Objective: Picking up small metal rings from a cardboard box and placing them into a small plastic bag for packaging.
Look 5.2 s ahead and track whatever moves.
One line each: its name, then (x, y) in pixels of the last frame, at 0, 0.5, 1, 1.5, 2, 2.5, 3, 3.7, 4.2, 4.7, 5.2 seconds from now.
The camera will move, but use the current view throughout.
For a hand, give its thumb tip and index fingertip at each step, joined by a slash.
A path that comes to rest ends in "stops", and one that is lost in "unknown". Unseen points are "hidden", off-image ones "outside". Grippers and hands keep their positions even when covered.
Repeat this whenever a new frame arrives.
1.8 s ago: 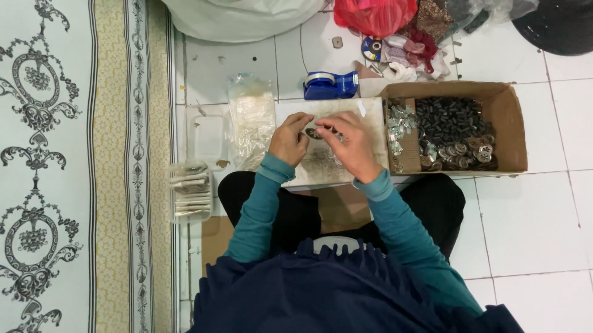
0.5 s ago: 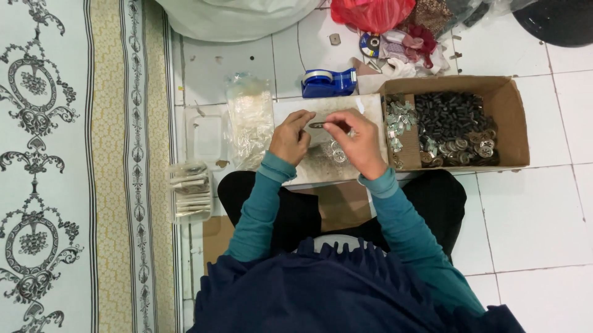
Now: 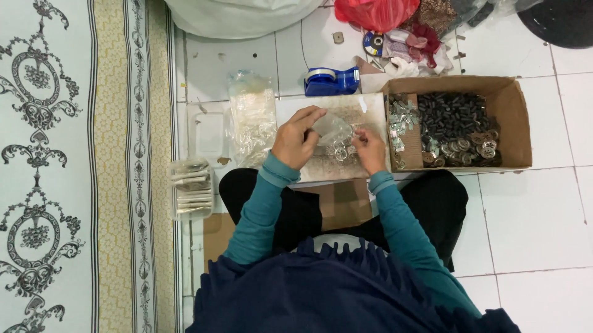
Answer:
round metal ring: hidden (349, 141) (333, 124) hidden hidden hidden hidden hidden hidden hidden hidden
round metal ring: (340, 154) (340, 154) (340, 154) (340, 154) (348, 154) (323, 125) hidden hidden hidden hidden hidden
round metal ring: hidden hidden hidden hidden hidden hidden (354, 134) (354, 120) hidden hidden hidden
round metal ring: hidden hidden hidden hidden (339, 147) (339, 147) (339, 147) (339, 147) (339, 147) (340, 146) (356, 126)
right hand: (352, 140)/(355, 132) (346, 146)/(354, 138) (340, 128)/(346, 123) (345, 147)/(350, 140) (345, 156)/(350, 153) (332, 124)/(338, 118) (349, 136)/(352, 124) (360, 124)/(363, 119) (354, 123)/(355, 117) (338, 149)/(346, 142) (360, 128)/(365, 124)

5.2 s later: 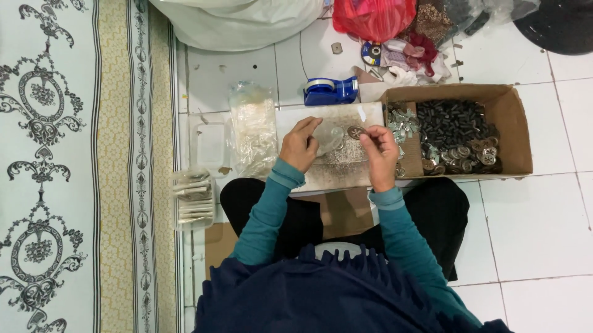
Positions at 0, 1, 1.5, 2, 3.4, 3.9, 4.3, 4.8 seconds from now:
small clear plastic bag: (329, 137) (327, 138) (330, 136) (332, 134) (319, 138) (323, 139) (327, 160) (327, 176)
round metal ring: hidden (345, 144) (353, 127) hidden hidden hidden hidden hidden
left hand: (311, 137)/(320, 116) (311, 140)/(321, 119) (311, 139)/(321, 117) (312, 138)/(324, 117) (304, 140)/(312, 118) (307, 140)/(317, 119) (295, 133)/(303, 120) (326, 163)/(327, 145)
right hand: (359, 134)/(365, 130) (339, 148)/(346, 142) (357, 129)/(366, 127) (349, 126)/(351, 120) (345, 129)/(341, 120) (316, 138)/(318, 134) (333, 152)/(330, 150) (340, 187)/(330, 177)

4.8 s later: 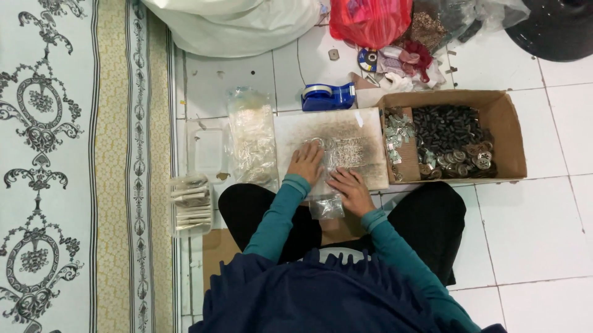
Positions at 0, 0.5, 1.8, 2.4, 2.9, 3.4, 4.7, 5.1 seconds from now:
small clear plastic bag: (323, 179) (325, 178) (326, 179) (318, 180) (318, 176) (318, 175) (314, 168) (310, 161)
left hand: (322, 166)/(322, 149) (321, 178)/(322, 157) (317, 169)/(319, 156) (312, 164)/(312, 150) (314, 165)/(312, 150) (311, 179)/(312, 163) (307, 193)/(311, 186) (306, 180)/(305, 178)
right hand: (336, 191)/(326, 181) (342, 167)/(333, 150) (337, 164)/(319, 148) (336, 164)/(320, 151) (333, 167)/(318, 149) (336, 170)/(320, 156) (327, 191)/(324, 185) (325, 173)/(327, 172)

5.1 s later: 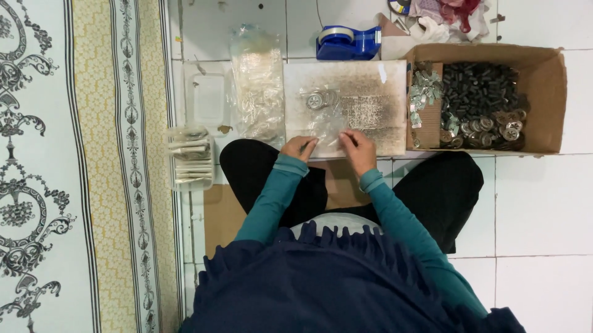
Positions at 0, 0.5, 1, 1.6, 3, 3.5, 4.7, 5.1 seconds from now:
left hand: (317, 142)/(316, 138) (304, 133)/(298, 122) (330, 153)/(326, 125) (330, 150)/(324, 122) (319, 145)/(324, 125) (317, 131)/(318, 126) (306, 122)/(312, 119) (312, 123)/(314, 119)
right hand: (340, 136)/(341, 134) (337, 128)/(341, 126) (336, 127)/(334, 121) (340, 129)/(336, 113) (327, 147)/(328, 128) (337, 129)/(339, 122) (335, 119)/(336, 117) (337, 123)/(335, 118)

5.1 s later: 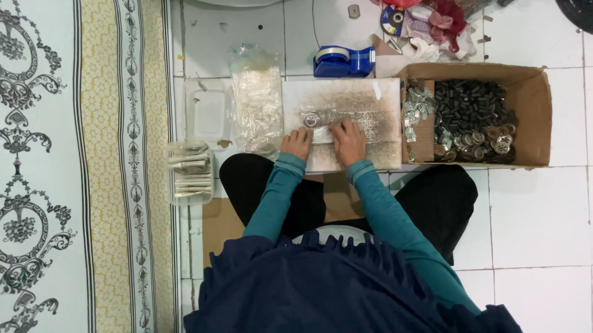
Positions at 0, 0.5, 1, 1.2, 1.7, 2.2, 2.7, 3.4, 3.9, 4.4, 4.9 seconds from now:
left hand: (309, 135)/(310, 130) (317, 144)/(312, 129) (316, 141)/(310, 136) (312, 137)/(308, 135) (307, 135)/(302, 137) (304, 132)/(299, 135) (311, 134)/(311, 133) (305, 129)/(301, 131) (299, 128)/(297, 128) (308, 126)/(314, 123) (309, 132)/(312, 125)

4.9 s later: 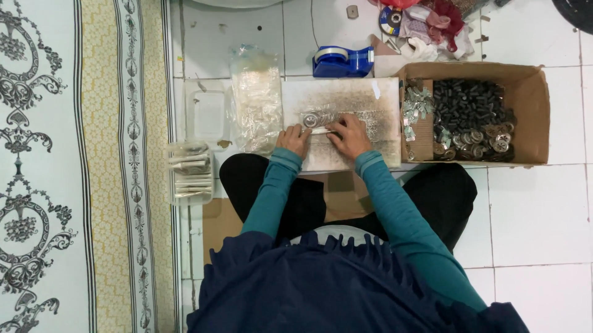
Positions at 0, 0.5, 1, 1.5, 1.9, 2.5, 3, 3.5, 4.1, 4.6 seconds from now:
left hand: (307, 136)/(310, 129) (304, 132)/(300, 131) (303, 133)/(296, 132) (312, 134)/(324, 128) stops
right hand: (328, 134)/(329, 128) (329, 129)/(331, 127) (329, 126)/(336, 127) (329, 124)/(337, 127) (364, 81)/(363, 78) (358, 62)/(360, 61) (358, 55)/(360, 55) (364, 53)/(361, 37) (378, 57)/(379, 42) (374, 59)/(374, 46)

